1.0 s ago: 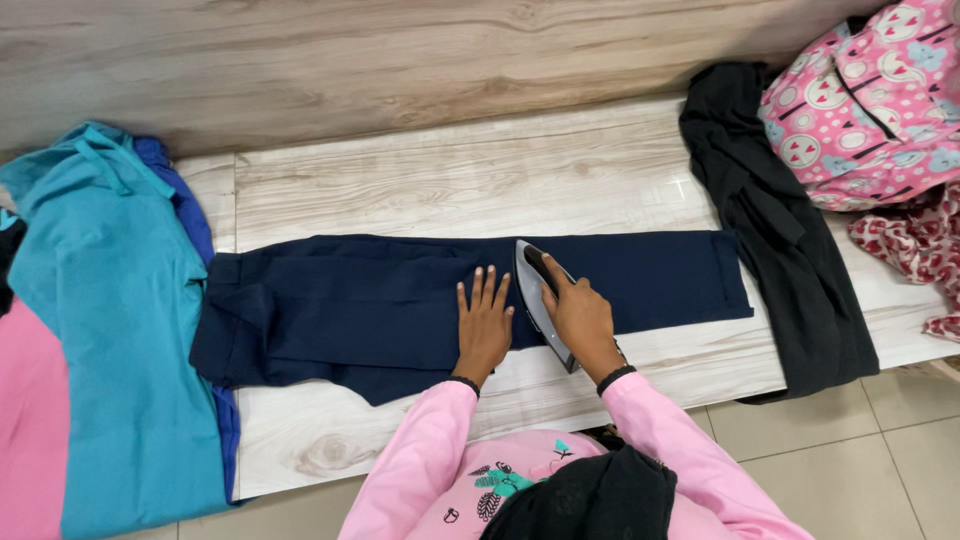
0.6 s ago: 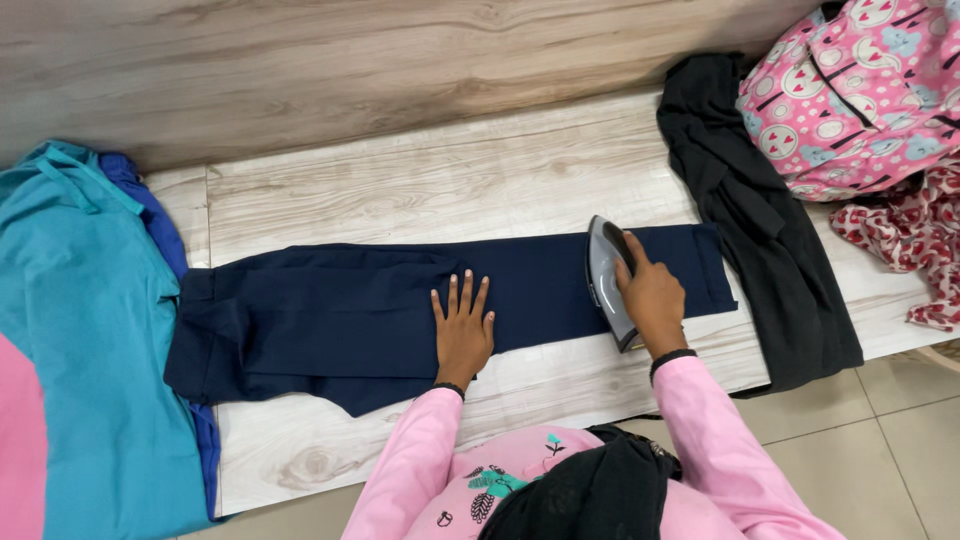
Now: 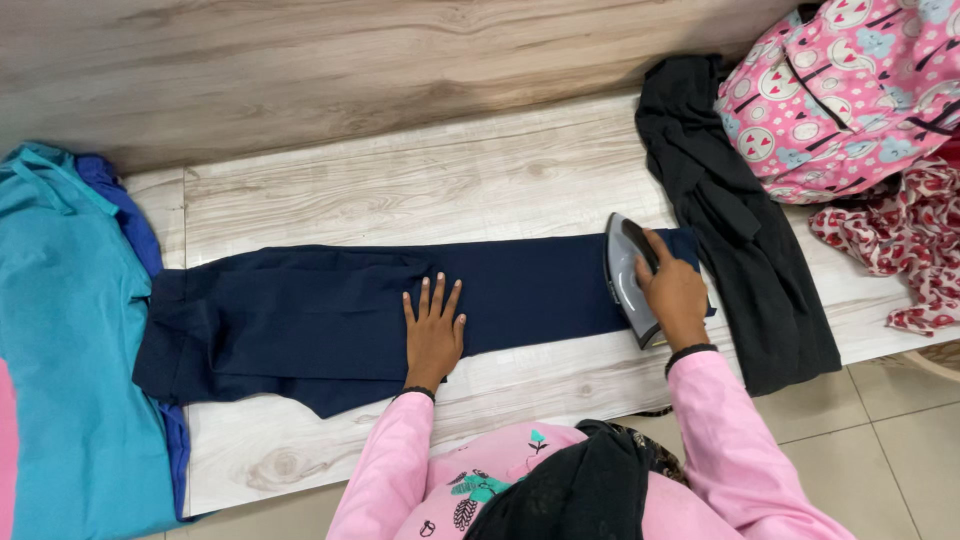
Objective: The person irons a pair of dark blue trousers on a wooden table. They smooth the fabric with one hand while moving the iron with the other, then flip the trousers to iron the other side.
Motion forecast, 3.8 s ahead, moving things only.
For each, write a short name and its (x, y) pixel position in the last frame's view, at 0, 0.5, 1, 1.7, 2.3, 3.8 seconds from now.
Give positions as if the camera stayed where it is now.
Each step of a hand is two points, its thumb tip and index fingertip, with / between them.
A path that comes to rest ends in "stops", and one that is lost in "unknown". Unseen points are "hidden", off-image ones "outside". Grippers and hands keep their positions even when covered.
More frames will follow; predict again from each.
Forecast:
grey and black clothes iron: (633, 278) (680, 282) (678, 278) (402, 329) (390, 330) (459, 286)
dark blue trousers: (399, 312) (399, 312) (398, 305) (401, 284) stops
left hand: (463, 313)/(457, 281) (453, 315)/(450, 282) (382, 290)/(378, 289) (343, 342)/(323, 314) (335, 338)/(327, 309) (353, 303)/(341, 271)
right hand: (638, 258)/(649, 228) (689, 260)/(704, 232) (677, 261)/(694, 233) (393, 323)/(381, 288) (374, 321)/(384, 268) (455, 267)/(469, 226)

